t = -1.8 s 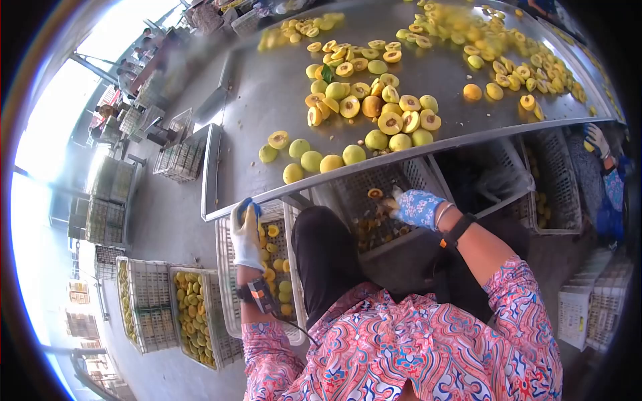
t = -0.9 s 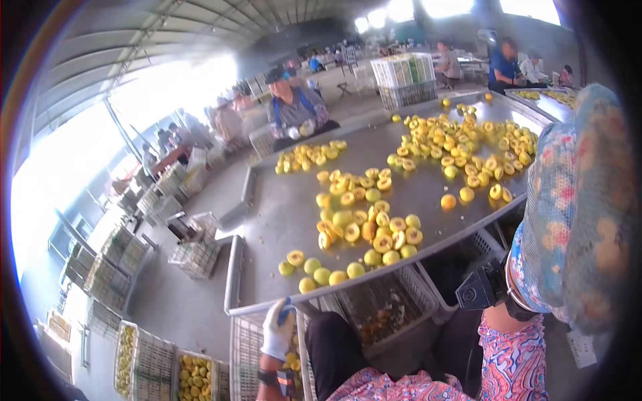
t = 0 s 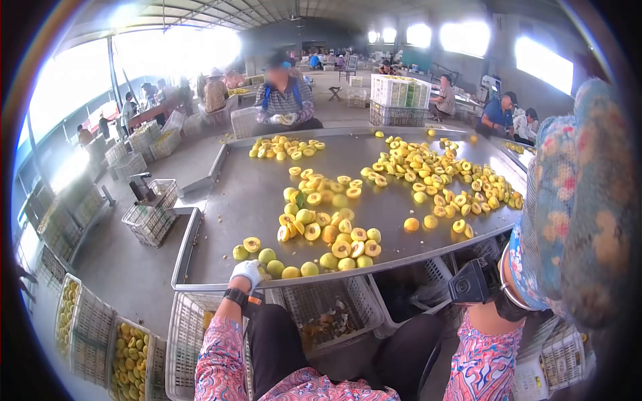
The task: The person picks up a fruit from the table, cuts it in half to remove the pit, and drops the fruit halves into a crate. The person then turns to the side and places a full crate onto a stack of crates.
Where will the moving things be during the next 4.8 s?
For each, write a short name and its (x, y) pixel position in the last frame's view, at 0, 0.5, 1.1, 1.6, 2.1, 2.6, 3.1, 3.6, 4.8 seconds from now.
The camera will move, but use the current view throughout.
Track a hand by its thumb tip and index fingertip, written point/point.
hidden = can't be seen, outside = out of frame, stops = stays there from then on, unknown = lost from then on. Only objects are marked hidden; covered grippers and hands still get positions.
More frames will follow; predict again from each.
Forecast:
pitting knife with wooden handle: hidden hidden (343, 250) (315, 296) (316, 299) (317, 296) (323, 298) (323, 303) (317, 295)
yellow peach half: (257, 272) (255, 269) (279, 271) (303, 289) (307, 287) (315, 287) hidden hidden hidden
yellow-green peach half: (275, 268) (275, 268) (275, 268) (275, 268) (275, 268) (275, 268) (275, 268) (279, 265) (310, 283)
left hand: (268, 277)/(261, 268) (258, 266)/(249, 258) (263, 258)/(285, 255) (298, 274)/(310, 272) (303, 280)/(307, 274) (301, 274)/(321, 276) (229, 289)/(228, 287) (279, 271)/(286, 257) (306, 271)/(313, 269)
right hand: (616, 175)/(594, 129) (592, 177)/(569, 136) (341, 266)/(336, 259) (316, 306)/(322, 301) (313, 302)/(316, 312) (323, 299)/(319, 314) (329, 306)/(326, 310) (328, 312)/(324, 306) (315, 298)/(315, 300)

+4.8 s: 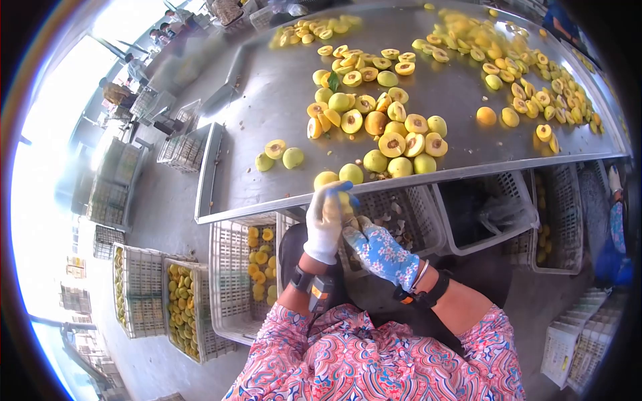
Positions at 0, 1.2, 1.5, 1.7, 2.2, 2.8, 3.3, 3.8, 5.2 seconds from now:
pitting knife with wooden handle: (351, 223) (371, 235) (391, 239) (387, 245) (345, 214) (350, 214) (353, 214) (354, 212) (356, 220)
yellow-green peach half: (293, 157) (294, 156) (292, 162) (282, 173) (330, 204) (340, 203) (340, 204) (341, 202) (341, 209)
left hand: (329, 192)/(344, 184) (295, 169)/(290, 148) (300, 153)/(301, 150) (263, 159)/(292, 159) (318, 188)/(341, 182) (325, 188)/(345, 184) (323, 183)/(347, 180) (325, 184)/(348, 177) (314, 179)/(356, 197)
right hand: (347, 229)/(349, 229) (375, 246)/(382, 238) (387, 248)/(391, 244) (385, 256)/(390, 251) (339, 231)/(349, 221) (344, 234)/(354, 223) (348, 235)/(356, 224) (350, 230)/(353, 229) (355, 236)/(364, 225)

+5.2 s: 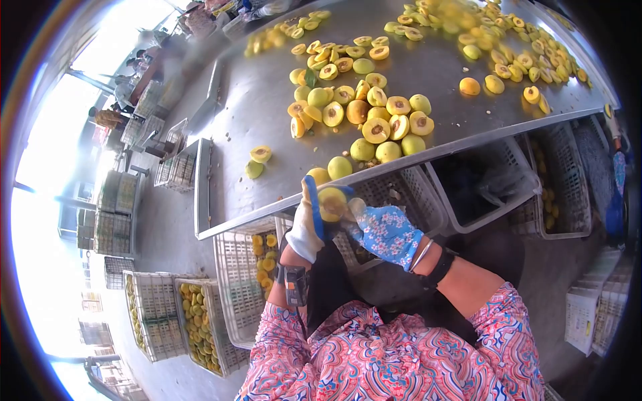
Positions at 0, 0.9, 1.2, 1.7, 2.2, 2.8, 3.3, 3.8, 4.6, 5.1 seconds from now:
pitting knife with wooden handle: (348, 213) (346, 218) (346, 221) (346, 222) (344, 210) (335, 217) (339, 208) (390, 237) (353, 198) (341, 201)
yellow-green peach half: (332, 204) (329, 219) (329, 218) (333, 218) (335, 197) (333, 201) (323, 190) hidden hidden hidden
yellow peach half: (318, 176) (318, 176) (318, 176) (318, 176) (318, 176) (318, 176) (318, 176) (318, 176) (298, 179) (322, 196)
left hand: (299, 177)/(346, 189) (325, 181)/(338, 217) (324, 181)/(339, 212) (323, 183)/(339, 201) (328, 189)/(335, 180) (315, 186)/(346, 189) (295, 178)/(333, 174) (249, 224)/(236, 210) (278, 167)/(303, 150) (315, 182)/(327, 170)
right hand: (349, 228)/(357, 216) (356, 227)/(355, 219) (347, 234)/(347, 222) (349, 237)/(349, 226) (341, 218)/(340, 215) (340, 222)/(344, 236) (341, 217)/(338, 226) (397, 253)/(397, 251) (351, 215)/(354, 199) (344, 220)/(353, 208)

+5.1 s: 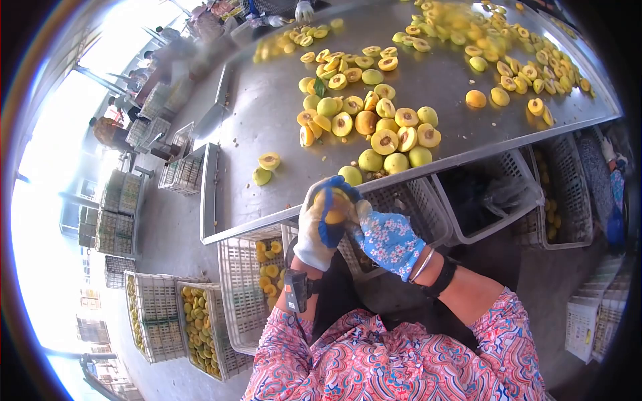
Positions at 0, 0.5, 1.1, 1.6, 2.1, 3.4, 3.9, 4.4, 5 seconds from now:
pitting knife with wooden handle: (350, 211) (351, 220) (351, 218) (368, 217) (366, 230) (340, 218) (343, 219) (345, 216) (357, 195)
yellow peach half: (332, 206) (336, 206) (346, 202) (331, 199) hidden hidden hidden hidden hidden
yellow peach half: (269, 160) (269, 160) (269, 160) (269, 160) (269, 160) (319, 206) (325, 205) (327, 204) (336, 210)
left hand: (326, 192)/(338, 180) (328, 198)/(337, 184) (329, 194)/(344, 181) (307, 184)/(326, 178) (249, 179)/(236, 169) (307, 197)/(321, 184) (309, 200)/(325, 188) (314, 197)/(323, 184) (330, 201)/(337, 189)
right hand: (353, 230)/(362, 218) (345, 229)/(343, 225) (349, 229)/(346, 236) (368, 235)/(373, 223) (371, 244)/(378, 232) (336, 233)/(343, 223) (336, 232)/(343, 224) (343, 234)/(348, 226) (353, 213)/(356, 197)

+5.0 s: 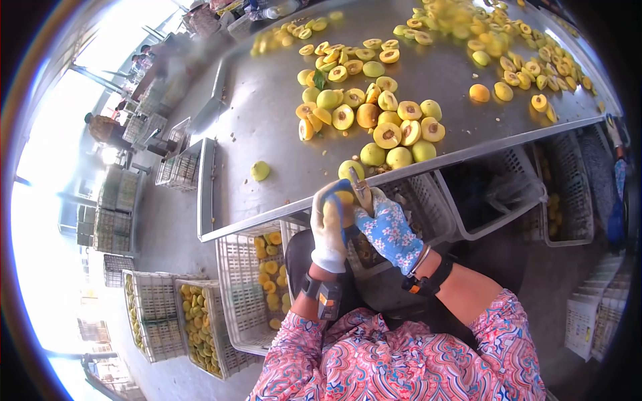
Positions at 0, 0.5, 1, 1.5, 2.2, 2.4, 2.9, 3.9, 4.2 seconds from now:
pitting knife with wooden handle: (361, 190) (360, 204) (355, 214) (352, 220) (353, 220) (353, 217) (355, 218) (378, 238) (376, 236)
left hand: (333, 197)/(339, 184) (324, 194)/(333, 180) (328, 193)/(330, 181) (321, 191)/(337, 184) (326, 188)/(345, 183) (326, 186)/(344, 181) (310, 182)/(341, 176) (259, 184)/(253, 163) (255, 173)/(256, 161)
right hand: (357, 210)/(360, 193) (356, 220)/(364, 213) (351, 232)/(356, 221) (346, 235)/(344, 226) (346, 233)/(351, 241) (350, 231)/(358, 237) (350, 231)/(345, 230) (378, 250)/(382, 238) (377, 250)/(385, 242)

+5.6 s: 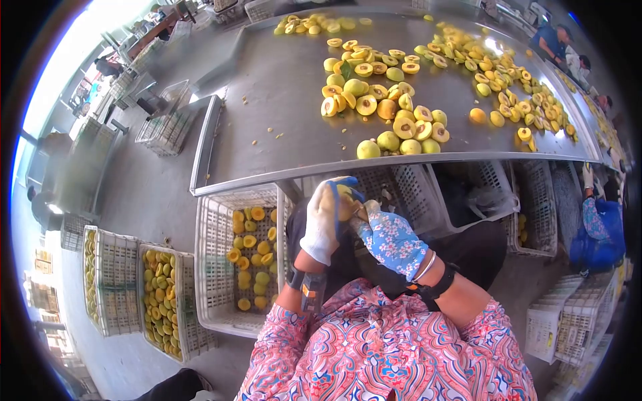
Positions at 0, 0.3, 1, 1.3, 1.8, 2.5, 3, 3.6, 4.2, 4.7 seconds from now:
pitting knife with wooden handle: (360, 211) (361, 213) (376, 205) (395, 197) (398, 213) (429, 181) (434, 196) (438, 199) hidden hidden
yellow-green peach half: (344, 203) (352, 195) (339, 191) (250, 203) hidden hidden hidden hidden hidden hidden
yellow-green peach half: (368, 150) (368, 150) (368, 150) (368, 150) (380, 163) (404, 189) (416, 196) (425, 205) hidden hidden
left hand: (330, 182)/(349, 181) (341, 186)/(353, 181) (318, 175)/(342, 173) (257, 195)/(249, 184) (385, 152)/(375, 141) (406, 174)/(414, 175) (416, 194)/(422, 194) (437, 215)/(431, 198) (471, 222)/(465, 216) (491, 225)/(486, 226)
right hand: (359, 228)/(365, 222) (358, 227)/(358, 222) (382, 202)/(376, 221) (390, 207)/(390, 203) (393, 242)/(391, 240) (420, 189)/(409, 183) (422, 209)/(421, 206) (422, 218)/(428, 213) (425, 236)/(430, 228) (423, 214)/(434, 205)

